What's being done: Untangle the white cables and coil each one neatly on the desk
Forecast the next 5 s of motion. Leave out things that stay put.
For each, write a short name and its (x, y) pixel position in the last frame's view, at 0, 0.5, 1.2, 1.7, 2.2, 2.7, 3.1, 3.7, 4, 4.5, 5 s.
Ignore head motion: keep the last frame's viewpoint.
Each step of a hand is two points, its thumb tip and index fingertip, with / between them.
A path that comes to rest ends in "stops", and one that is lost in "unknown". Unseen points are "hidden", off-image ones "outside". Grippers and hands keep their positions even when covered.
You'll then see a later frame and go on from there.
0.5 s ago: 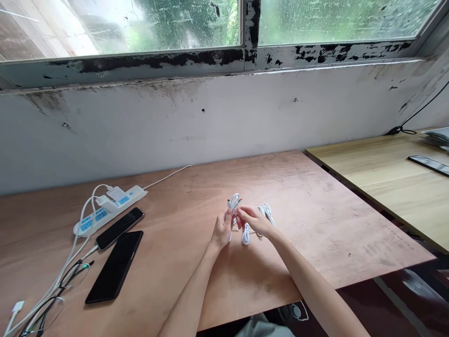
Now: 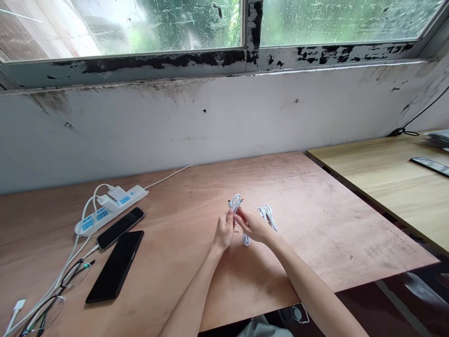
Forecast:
coiled white cable: (234, 209) (234, 208) (237, 210) (234, 208) (236, 209) (233, 207) (233, 208) (237, 211) (232, 208) (224, 206) (220, 224)
left hand: (233, 209)/(238, 220) (234, 211)/(237, 222) (237, 213)/(237, 220) (234, 210)/(237, 223) (235, 212)/(235, 219) (233, 211)/(234, 221) (232, 210)/(233, 221) (233, 214)/(232, 221) (232, 211)/(232, 224) (225, 211)/(224, 220) (221, 225)/(220, 233)
right hand: (236, 216)/(239, 222) (240, 215)/(242, 222) (238, 213)/(244, 221) (240, 215)/(239, 222) (236, 211)/(241, 220) (236, 213)/(237, 220) (236, 213)/(237, 220) (235, 214)/(240, 222) (237, 216)/(239, 224) (241, 209)/(241, 218) (266, 201)/(263, 206)

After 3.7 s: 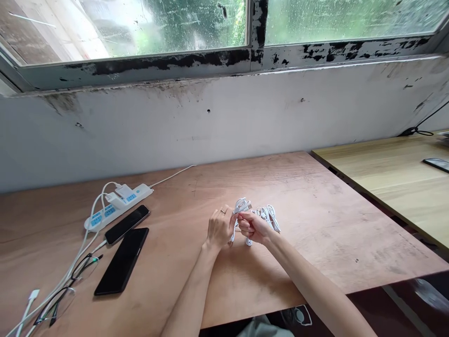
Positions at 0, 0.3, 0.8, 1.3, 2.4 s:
coiled white cable: (239, 211) (235, 208) (226, 205) (223, 223) hidden
coiled white cable: (249, 241) (249, 241) (249, 241) (249, 241) (244, 220)
coiled white cable: (266, 217) (266, 217) (266, 217) (266, 217) (256, 214)
coiled white cable: (274, 218) (274, 218) (274, 218) (273, 219) (258, 211)
left hand: (236, 213)/(234, 220) (235, 211)/(235, 224) (228, 211)/(227, 220) (224, 224)/(222, 232) unknown
right hand: (237, 213)/(242, 222) (240, 216)/(242, 223) (243, 209)/(243, 218) (269, 202)/(266, 206) (249, 220)/(259, 199)

